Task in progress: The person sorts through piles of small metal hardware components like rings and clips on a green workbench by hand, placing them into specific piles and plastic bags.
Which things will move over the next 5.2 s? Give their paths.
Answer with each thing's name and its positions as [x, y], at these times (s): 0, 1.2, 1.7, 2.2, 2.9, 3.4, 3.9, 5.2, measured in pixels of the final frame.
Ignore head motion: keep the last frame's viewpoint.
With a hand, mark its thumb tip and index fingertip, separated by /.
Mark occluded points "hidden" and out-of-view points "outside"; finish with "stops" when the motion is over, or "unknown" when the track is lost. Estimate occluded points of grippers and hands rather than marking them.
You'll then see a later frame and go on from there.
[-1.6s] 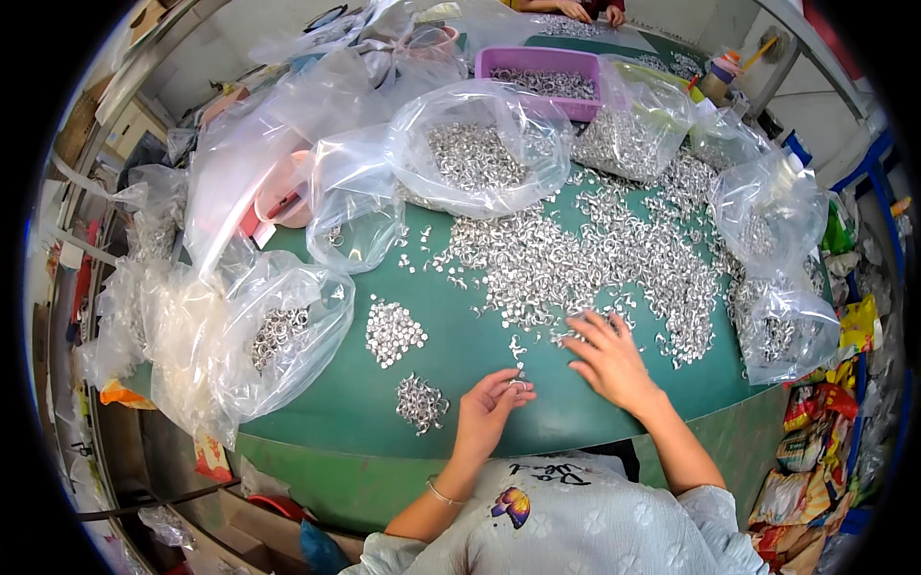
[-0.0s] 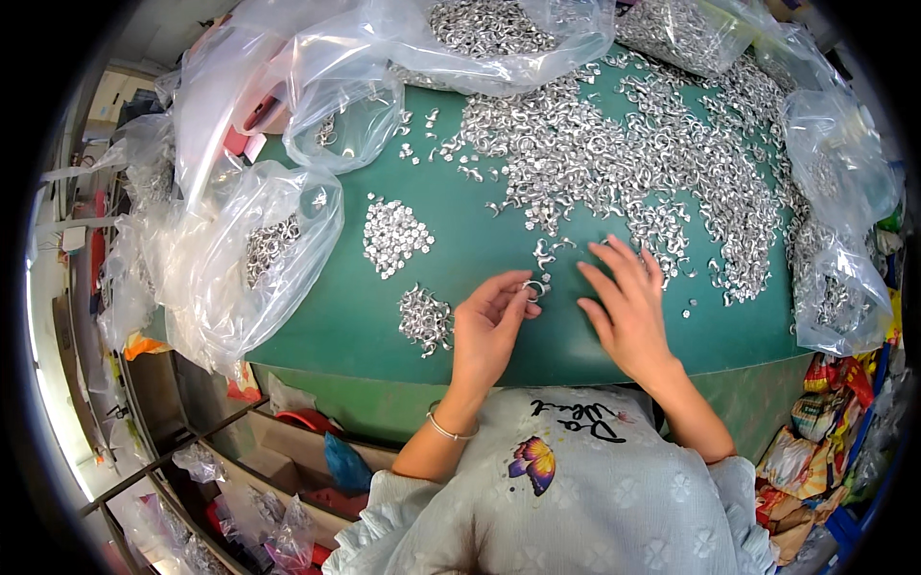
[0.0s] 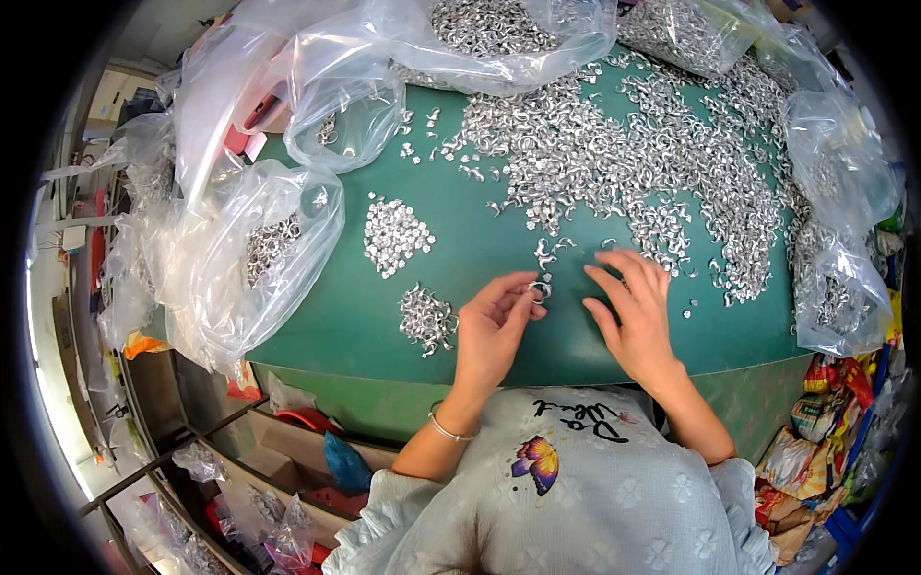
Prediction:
left hand: [530, 297]/[534, 275] [525, 294]/[525, 268] [528, 297]/[523, 268] [575, 276]/[587, 243] [542, 271]/[559, 247] [559, 256]/[569, 228] [577, 271]/[591, 257] [618, 163]/[615, 155]
right hand: [587, 304]/[590, 272] [805, 82]/[800, 87] [793, 80]/[788, 77] [596, 298]/[614, 242] [636, 303]/[639, 271] [641, 245]/[645, 248] [604, 200]/[603, 167] [699, 178]/[698, 167]

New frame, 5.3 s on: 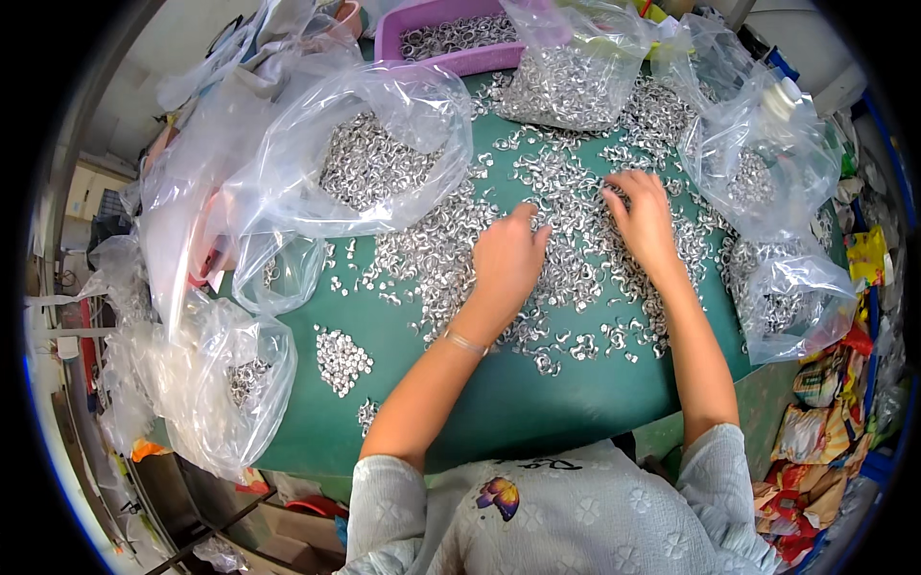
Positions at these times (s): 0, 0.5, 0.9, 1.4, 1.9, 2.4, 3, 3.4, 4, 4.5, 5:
silver metal ring: hidden hidden hidden [565, 252] [517, 68] hidden hidden hidden hidden hidden hidden
silver metal ring: hidden [615, 206] [609, 251] [589, 288] [601, 280] [561, 341] hidden hidden hidden hidden hidden
handful of silver rings: hidden hidden hidden hidden hidden hidden [520, 353] [512, 367] [499, 393] [326, 417] hidden
left hand: [542, 229]/[531, 218] [541, 218]/[540, 220] [535, 260]/[541, 250] [556, 248]/[557, 249] [507, 48]/[514, 46] [552, 331]/[563, 316] [529, 317]/[544, 310] [516, 357]/[533, 315] [465, 364]/[509, 345] [297, 394]/[301, 375] [362, 387]/[356, 366]
right hand: [608, 193]/[611, 185] [621, 198]/[617, 197] [611, 248]/[601, 244] [596, 295]/[581, 283] [612, 286]/[595, 272] [576, 345]/[561, 327] [703, 103]/[702, 88] [661, 182]/[659, 150] [571, 347]/[561, 334] [543, 386]/[535, 376] [543, 362]/[543, 320]

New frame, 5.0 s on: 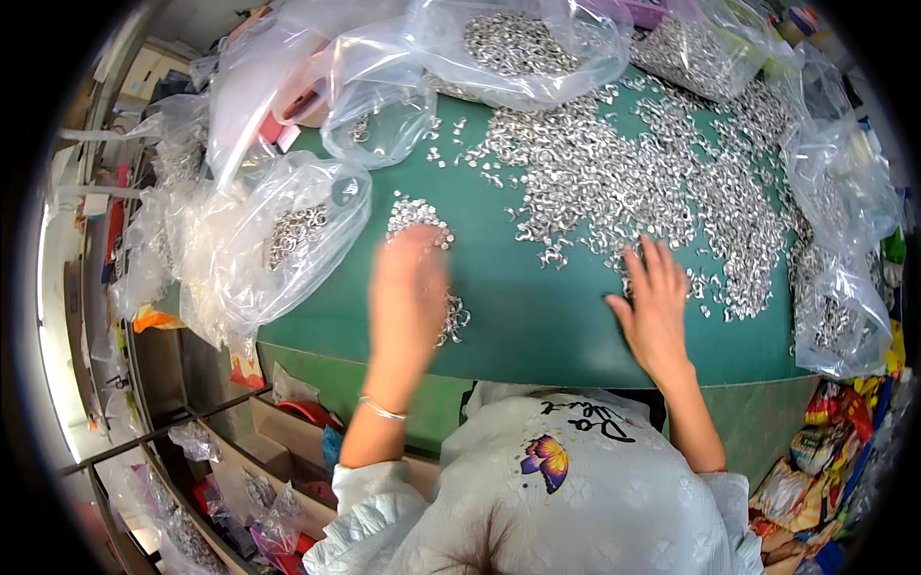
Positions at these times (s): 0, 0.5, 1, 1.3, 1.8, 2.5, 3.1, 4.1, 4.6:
left hand: [433, 262]/[436, 236] [552, 321]/[566, 290] [545, 299]/[550, 270] [565, 309]/[567, 287] [552, 339]/[552, 325] [539, 299]/[542, 274] [509, 320]/[506, 296] [586, 336]/[593, 301] [595, 359]/[605, 329]
right hand: [615, 296]/[629, 250] [630, 311]/[632, 281] [605, 299]/[605, 283] [595, 279]/[596, 262] [586, 313]/[578, 297] [579, 293]/[578, 265] [569, 316]/[568, 303] [636, 335]/[637, 327] [607, 341]/[613, 322]

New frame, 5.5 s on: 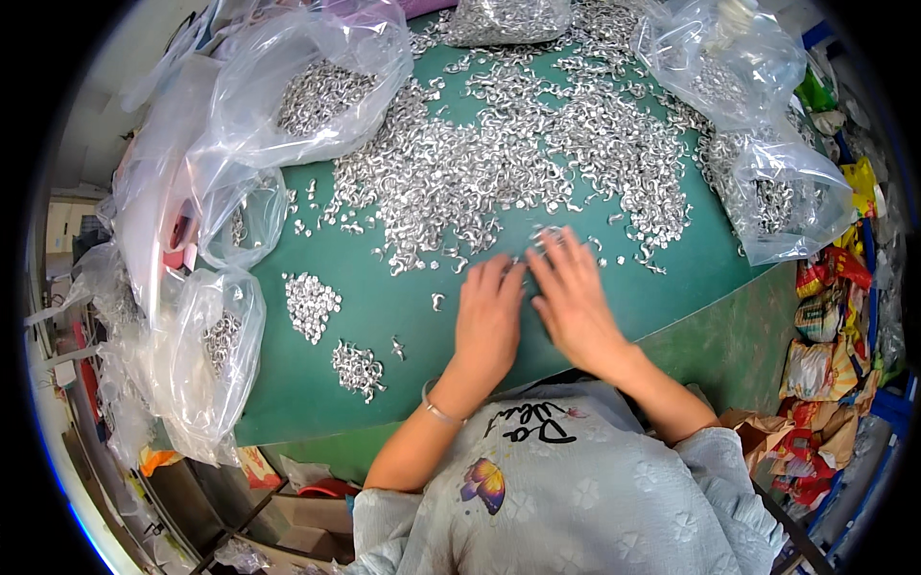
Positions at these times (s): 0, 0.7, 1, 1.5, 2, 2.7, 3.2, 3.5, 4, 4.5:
left hand: [519, 294]/[521, 264] [522, 301]/[528, 272] [521, 306]/[524, 275] [512, 313]/[513, 284] [501, 313]/[504, 287] [462, 315]/[453, 286] [475, 306]/[470, 275] [486, 325]/[483, 291] [481, 320]/[473, 294] [512, 329]/[509, 294]
right hand: [534, 302]/[532, 252] [597, 248]/[601, 242] [651, 280]/[659, 270] [636, 271]/[661, 254] [658, 266]/[674, 256] [556, 302]/[544, 268] [522, 277]/[518, 254] [544, 298]/[538, 282] [551, 295]/[545, 288] [566, 315]/[567, 297]

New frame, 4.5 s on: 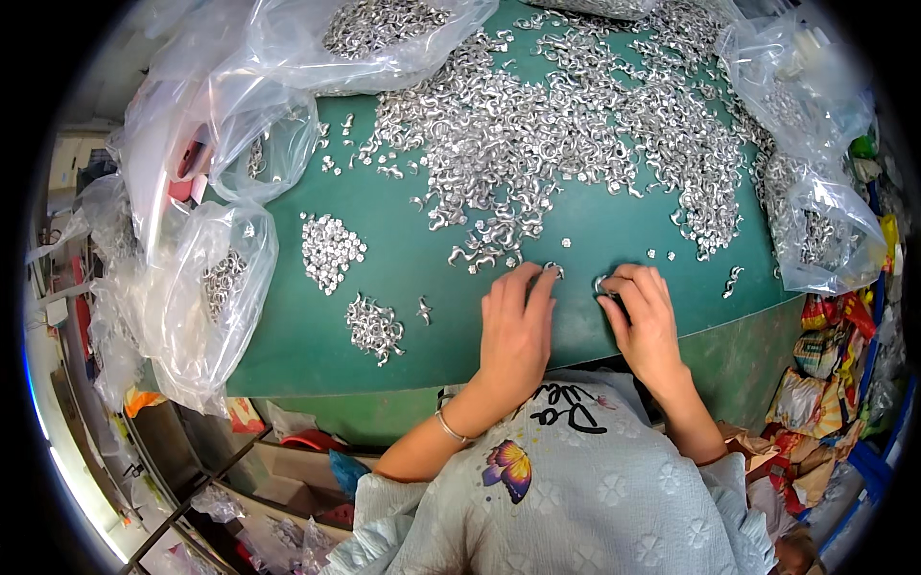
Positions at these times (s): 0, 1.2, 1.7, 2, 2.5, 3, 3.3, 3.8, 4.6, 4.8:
left hand: [547, 307]/[553, 269] [501, 327]/[503, 309] [486, 324]/[487, 304] [470, 326]/[472, 306] [477, 324]/[456, 296] [455, 306]/[448, 277] [443, 274]/[430, 246] [476, 301]/[486, 265] [481, 302]/[475, 275] [495, 306]/[489, 281]
right hand: [604, 301]/[610, 283] [580, 280]/[582, 273] [649, 277]/[653, 273] [613, 302]/[622, 289] [540, 283]/[538, 244] [559, 269]/[551, 245] [550, 253]/[546, 226] [559, 269]/[545, 233] [580, 295]/[566, 262] [557, 295]/[539, 265]

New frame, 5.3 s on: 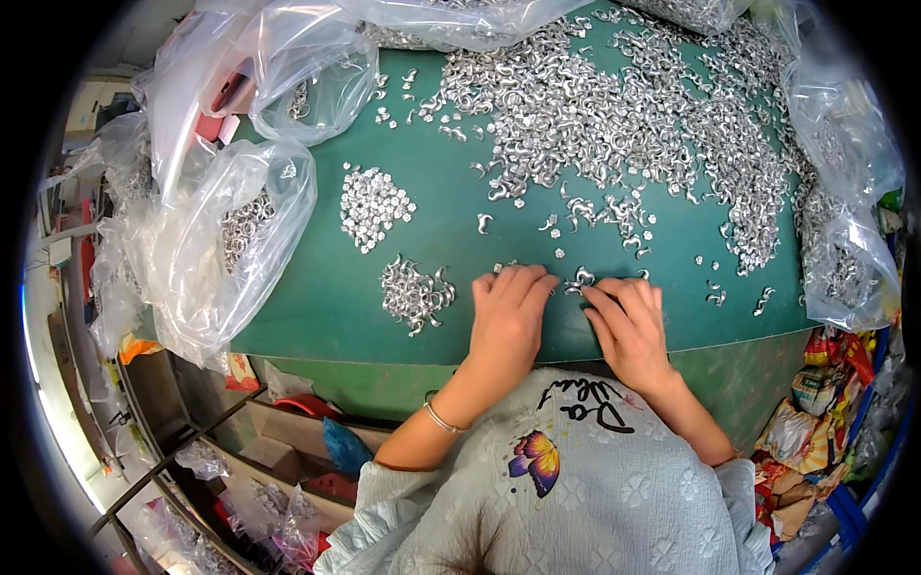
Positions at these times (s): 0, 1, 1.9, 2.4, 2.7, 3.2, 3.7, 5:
small pile of curved metal clips: [416, 293] [416, 293] [416, 293] [410, 286] [402, 287] [399, 292] [384, 300] [384, 300]
left hand: [541, 297]/[555, 277] [495, 295]/[496, 274] [464, 281]/[461, 257] [471, 302]/[466, 284] [462, 285]/[458, 262] [448, 283]/[432, 261] [470, 257]/[460, 227] [454, 231]/[448, 212]
right hand: [591, 314]/[588, 291] [589, 308]/[580, 278] [511, 296]/[499, 271] [499, 269]/[491, 246] [498, 233]/[492, 226] [522, 208]/[509, 188] [512, 216]/[499, 197] [525, 191]/[515, 171]

